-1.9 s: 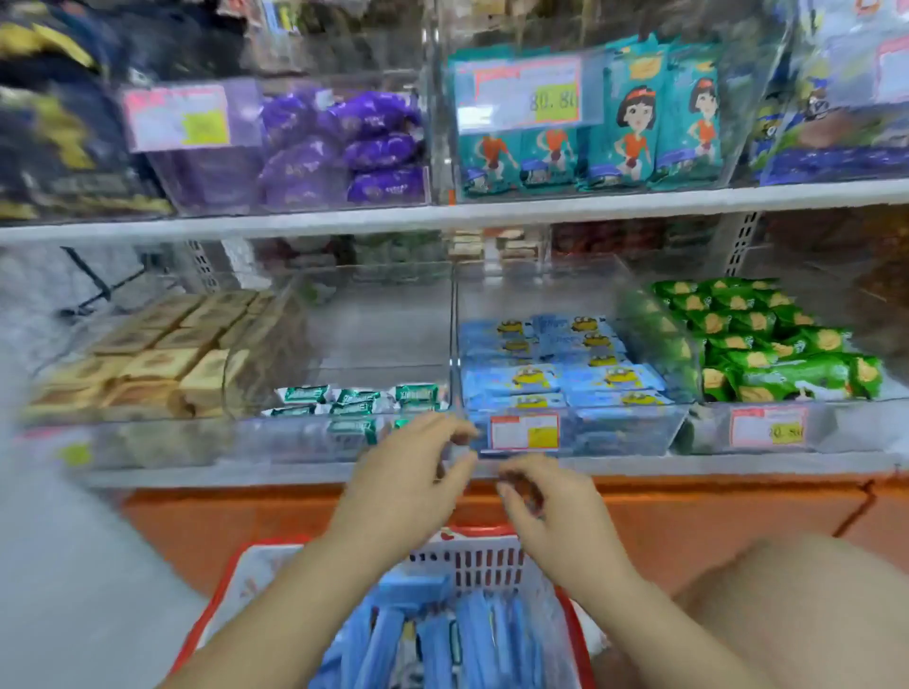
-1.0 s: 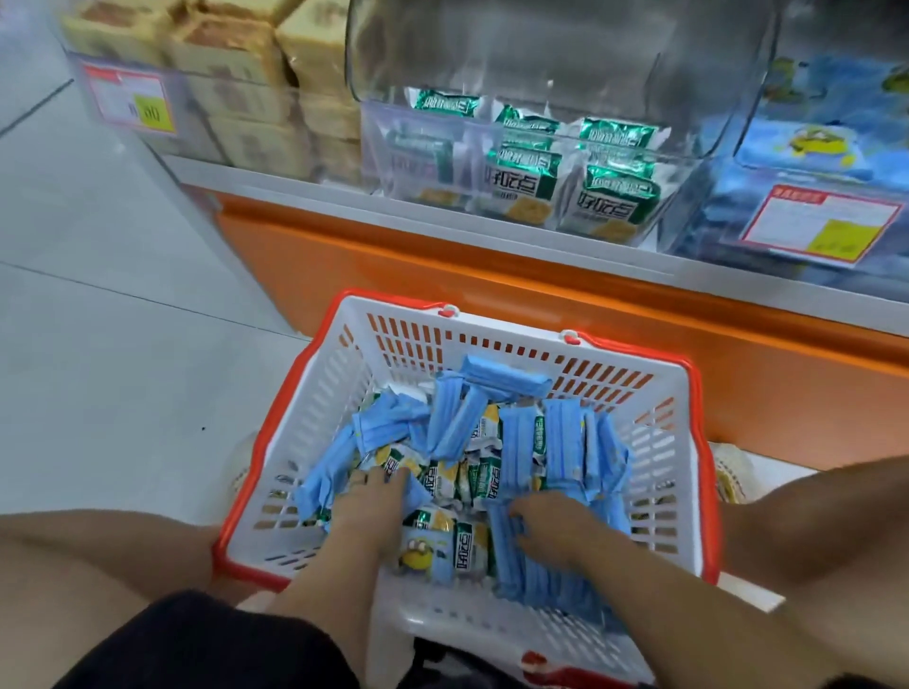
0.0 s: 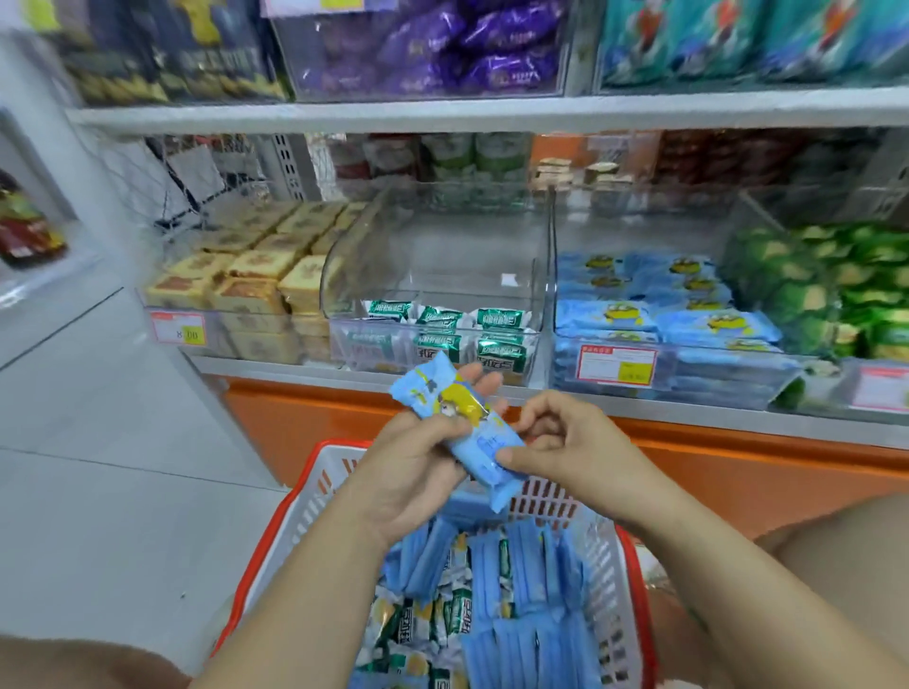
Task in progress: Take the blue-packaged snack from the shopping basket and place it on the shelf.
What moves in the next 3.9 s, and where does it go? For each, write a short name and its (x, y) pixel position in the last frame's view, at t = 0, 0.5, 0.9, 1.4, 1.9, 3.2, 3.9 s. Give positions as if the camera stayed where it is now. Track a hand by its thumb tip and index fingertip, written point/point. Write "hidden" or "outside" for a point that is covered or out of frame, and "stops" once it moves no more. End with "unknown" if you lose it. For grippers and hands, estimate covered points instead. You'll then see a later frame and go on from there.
blue Minion snack packet: (462, 428) (596, 279) (657, 249) (679, 301) (681, 305) (655, 306) (719, 298)
left hand: (483, 435)/(487, 376) (594, 324)/(611, 297) (650, 259)/(653, 276) (665, 276)/(663, 273) (668, 292)/(660, 274) (637, 306)/(646, 275) (507, 380)/(530, 353)
right hand: (488, 465)/(517, 438) (602, 317)/(638, 326) (688, 264)/(710, 271) (768, 260)/(762, 250) (764, 262)/(759, 252) (716, 312)/(677, 292) (581, 405)/(571, 385)

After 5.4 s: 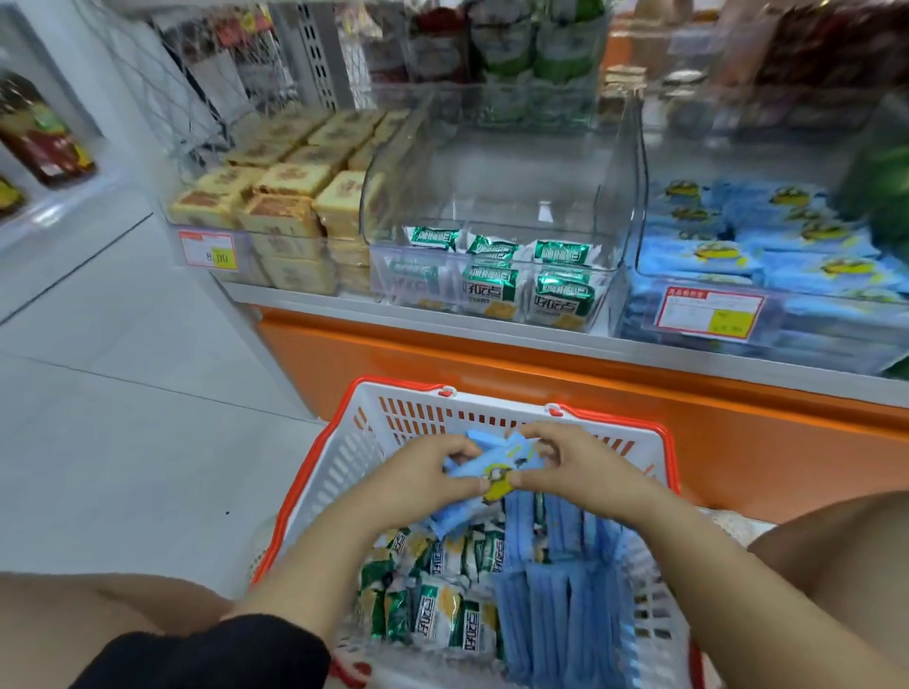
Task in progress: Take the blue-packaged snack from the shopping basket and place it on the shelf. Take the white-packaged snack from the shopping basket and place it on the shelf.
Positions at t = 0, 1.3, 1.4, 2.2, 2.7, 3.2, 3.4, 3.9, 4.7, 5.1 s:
blue Minion snack packet: (487, 480) (727, 138) (709, 154) (657, 195) (711, 207) stops
white and green biscuit packet: hidden hidden hidden hidden hidden hidden hidden hidden (467, 452) (438, 297)
left hand: (490, 485)/(487, 475) (708, 110)/(685, 89) (678, 134)/(670, 112) (647, 155)/(664, 132) (651, 152)/(656, 132) (543, 331)/(569, 316) (453, 433)/(462, 423) (393, 598)/(409, 576) (463, 448)/(456, 437) (422, 305)/(434, 292)
right hand: (496, 485)/(502, 442) (718, 173)/(730, 125) (704, 185)/(714, 142) (688, 223)/(653, 214) (682, 223)/(646, 211) (614, 401)/(594, 392) (563, 486)/(547, 487) (523, 561)/(516, 552) (489, 471)/(514, 478) (438, 326)/(464, 310)

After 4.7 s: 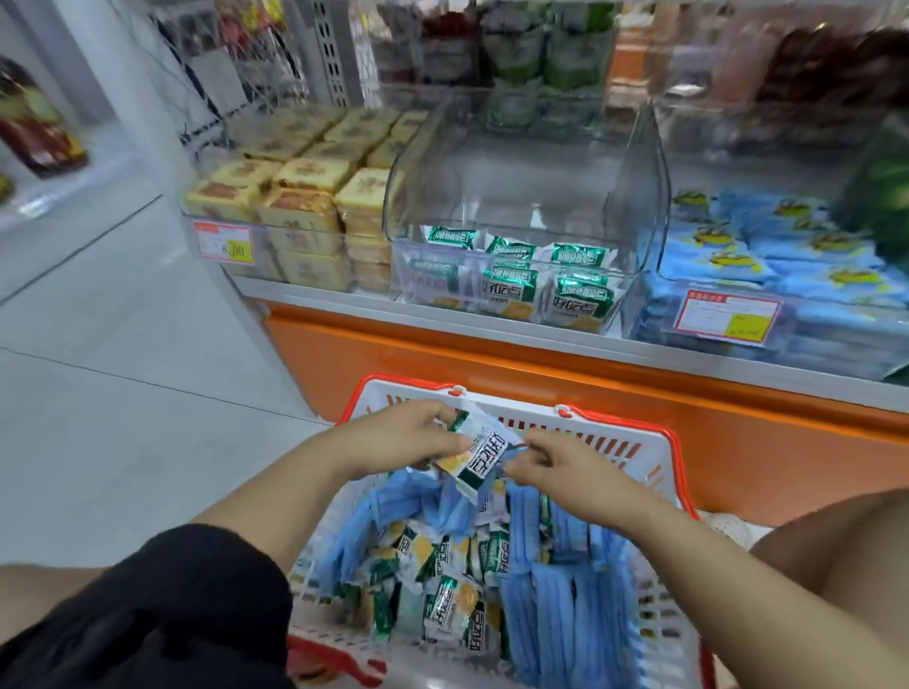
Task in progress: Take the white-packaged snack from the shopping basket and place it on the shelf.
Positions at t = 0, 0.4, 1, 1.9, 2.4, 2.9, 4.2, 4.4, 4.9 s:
white and green biscuit packet: (479, 448) (461, 288) (466, 178) (454, 211) stops
white and green biscuit packet: hidden hidden hidden hidden hidden (421, 580) (482, 438) (494, 370) (500, 183)
left hand: (476, 443)/(466, 433) (451, 297)/(457, 286) (407, 294)/(414, 223) (416, 297)/(417, 225) (415, 296)/(416, 224) (403, 372)/(417, 316) (493, 444)/(461, 420) (494, 388)/(485, 375) (444, 293)/(445, 250)
right hand: (501, 467)/(525, 473) (464, 318)/(488, 304) (484, 197)/(478, 165) (463, 218)/(461, 203) (465, 194)/(469, 188) (482, 389)/(468, 382) (526, 433)/(517, 438) (523, 386)/(507, 398) (527, 209)/(534, 205)

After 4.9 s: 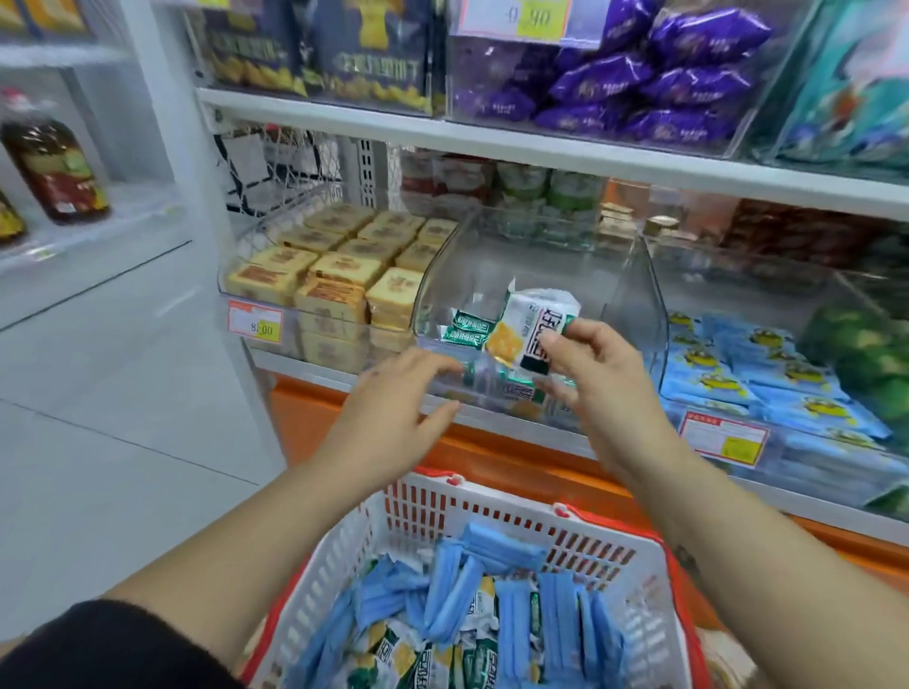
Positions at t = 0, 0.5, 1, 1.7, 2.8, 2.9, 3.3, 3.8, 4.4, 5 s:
white and green biscuit packet: hidden hidden hidden hidden hidden hidden (417, 656) (533, 571) (584, 395) (573, 313)
left hand: (464, 402)/(466, 363) (438, 406)/(450, 339) (435, 402)/(448, 337) (435, 404)/(449, 339) (389, 656)/(394, 636) (385, 668)/(386, 644) (418, 674)/(403, 623) (532, 604)/(551, 501) (462, 445)/(476, 369) (459, 406)/(463, 329)
right hand: (542, 339)/(547, 336) (552, 327)/(546, 315) (523, 334)/(521, 330) (531, 329)/(530, 328) (523, 593)/(509, 583) (512, 598)/(503, 586) (506, 602)/(498, 590) (522, 575)/(521, 535) (580, 414)/(579, 370) (599, 308)/(588, 301)

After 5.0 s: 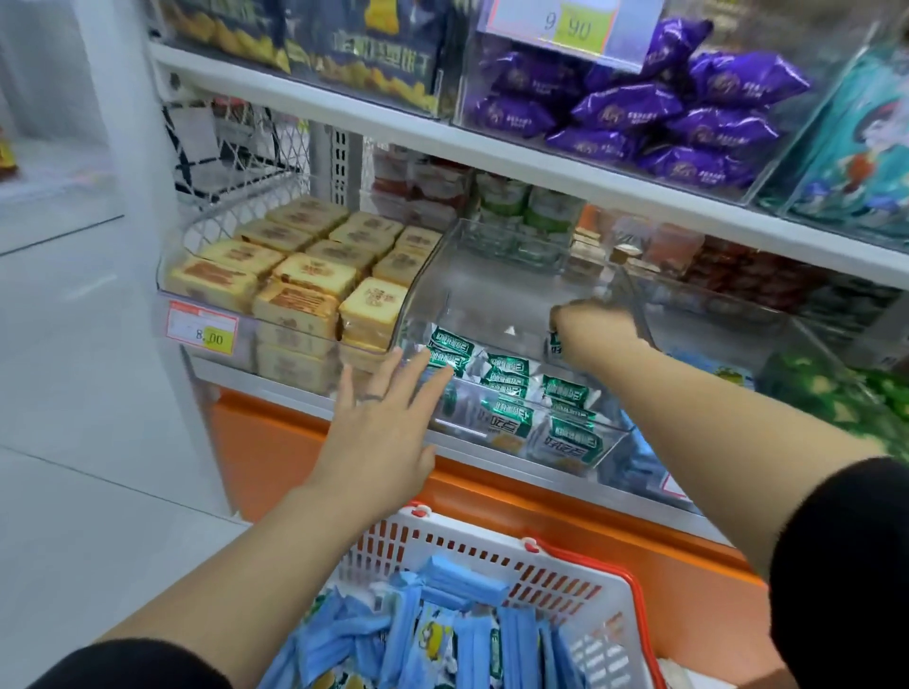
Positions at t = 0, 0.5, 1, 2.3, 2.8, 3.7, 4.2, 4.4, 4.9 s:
white and green biscuit packet: (557, 342) (558, 369) (550, 369) (575, 382) stops
white and green biscuit packet: hidden hidden hidden hidden hidden (405, 677) (509, 554) (525, 542) (499, 455)
left hand: (438, 439)/(448, 355) (430, 435)/(441, 355) (433, 437)/(442, 355) (438, 474)/(452, 408) outside outside/(438, 657) (488, 576)/(492, 514) (492, 549)/(501, 491) (490, 457)/(485, 405)
right hand: (583, 338)/(570, 330) (580, 368)/(562, 369) (549, 370)/(545, 364) (497, 544)/(477, 541) outside (469, 658)/(455, 657) (496, 600)/(499, 545) (524, 563)/(512, 548) (491, 466)/(484, 451)

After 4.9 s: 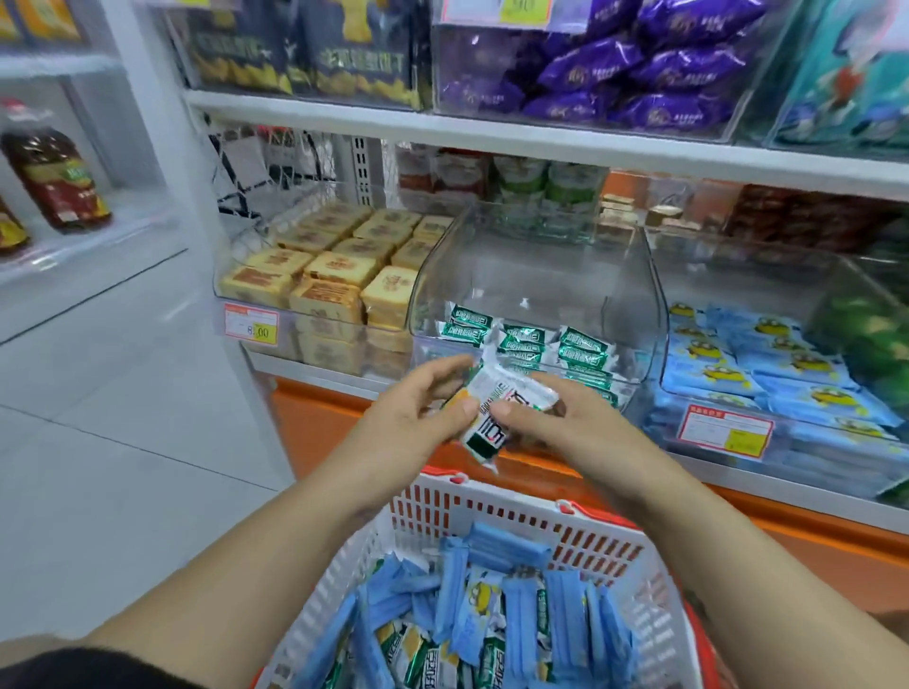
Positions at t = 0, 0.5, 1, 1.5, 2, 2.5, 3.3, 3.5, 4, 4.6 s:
white and green biscuit packet: (497, 403) (483, 254) (475, 297) (474, 300) stops
white and green biscuit packet: outside outside outside outside outside outside outside outside (513, 502) (526, 283)
left hand: (485, 403)/(482, 360) (422, 380)/(426, 309) (427, 387)/(428, 319) (430, 397)/(430, 329) (420, 397)/(422, 331) (415, 514)/(419, 490) outside outside (498, 517)/(480, 491) (445, 387)/(435, 324)
right hand: (485, 411)/(483, 401) (491, 272)/(492, 238) (486, 300)/(472, 289) (481, 307)/(477, 290) (467, 290)/(466, 272) (524, 534)/(508, 517) (552, 622)/(534, 586) (551, 621)/(534, 586) (533, 527)/(535, 496) (539, 291)/(555, 270)

